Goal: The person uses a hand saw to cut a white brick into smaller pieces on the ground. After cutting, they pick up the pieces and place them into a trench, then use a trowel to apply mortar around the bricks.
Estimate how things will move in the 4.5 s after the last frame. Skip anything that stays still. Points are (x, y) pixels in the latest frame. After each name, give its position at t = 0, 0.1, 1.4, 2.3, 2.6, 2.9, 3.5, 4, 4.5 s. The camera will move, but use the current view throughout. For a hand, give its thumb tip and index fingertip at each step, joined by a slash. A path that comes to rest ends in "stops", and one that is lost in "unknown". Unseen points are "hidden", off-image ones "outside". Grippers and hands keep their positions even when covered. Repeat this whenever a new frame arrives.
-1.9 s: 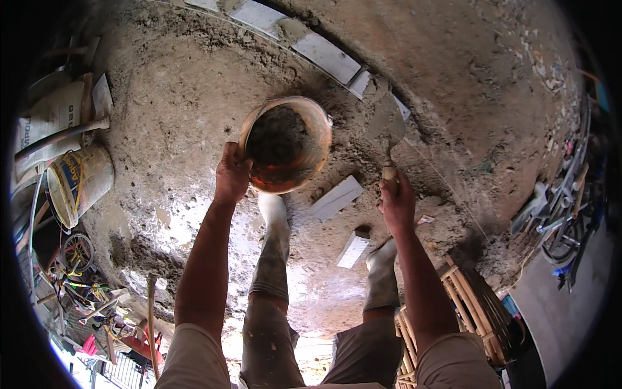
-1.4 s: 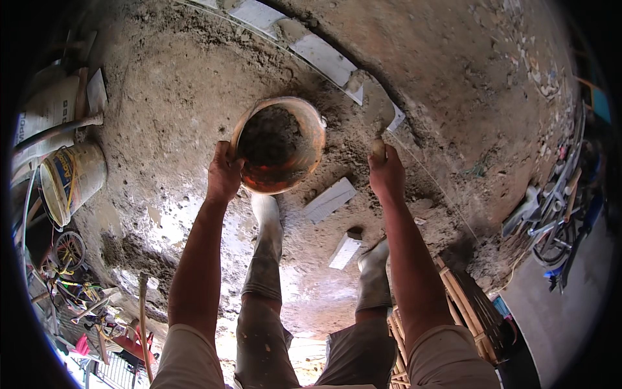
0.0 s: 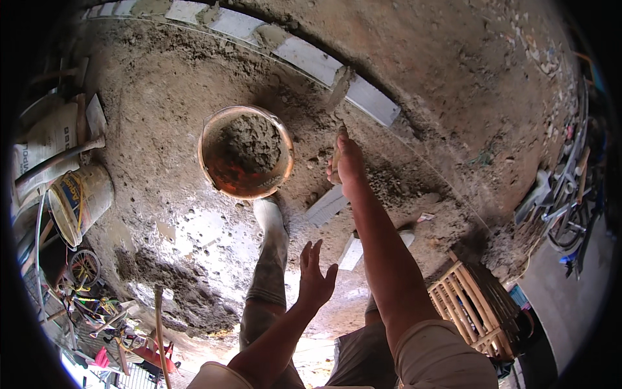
wooden-handled metal trowel: (338, 103) (342, 101) (340, 106) (337, 105) (347, 117) (335, 108) (363, 112) stops
left hand: (336, 268)/(319, 242) (339, 270)/(329, 247) (347, 276)/(340, 257) unknown
right hand: (344, 134)/(336, 146) (345, 137)/(336, 147) (344, 137)/(335, 147) (341, 136)/(334, 145) (347, 151)/(340, 159) (335, 139)/(328, 148) (356, 153)/(365, 153) (358, 151)/(370, 145) (361, 155)/(373, 147)

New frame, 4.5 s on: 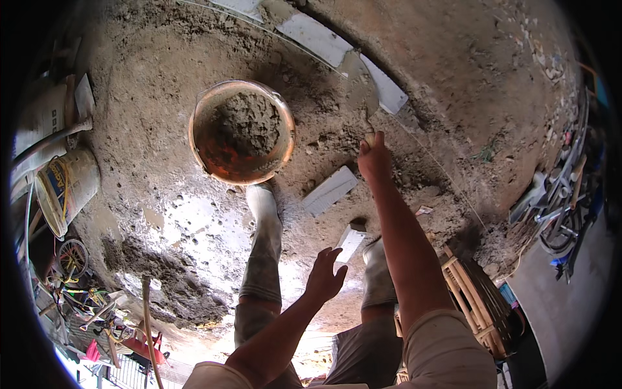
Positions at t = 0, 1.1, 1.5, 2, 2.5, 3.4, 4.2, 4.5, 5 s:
orange mortar bucket: (242, 133) (290, 155) (348, 215) (380, 221) (375, 245) (363, 234) (365, 233) (366, 234) (365, 238)
wooden-handled metal trowel: (363, 97) (364, 175) (360, 223) (380, 252) (463, 193) (407, 236) (373, 260) (418, 229) (472, 194)
left hand: (345, 268)/(339, 249) (266, 164)/(258, 159) (322, 225)/(319, 229) (346, 234)/(345, 235) (349, 264)/(347, 266) (342, 254)/(338, 255) (339, 249)/(338, 248) (341, 249)/(338, 249) (338, 253)/(337, 254)
right hand: (363, 142)/(375, 135) (391, 217)/(392, 203) (383, 252)/(380, 235) (406, 278)/(401, 262) (461, 222)/(467, 210) (419, 267)/(424, 256) (396, 280)/(393, 268) (430, 260)/(431, 249) (466, 219)/(470, 209)

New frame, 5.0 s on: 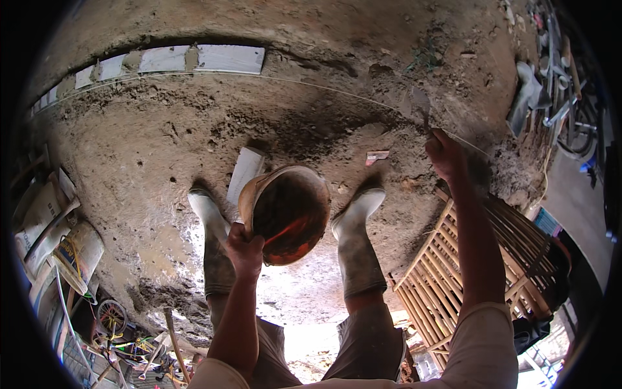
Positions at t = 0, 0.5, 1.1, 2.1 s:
wooden-handled metal trowel: (423, 112) (397, 141) (307, 216) (393, 107)
right hand: (429, 147)/(432, 133) (410, 190)/(416, 173) (336, 232)/(334, 226) (400, 128)/(402, 108)

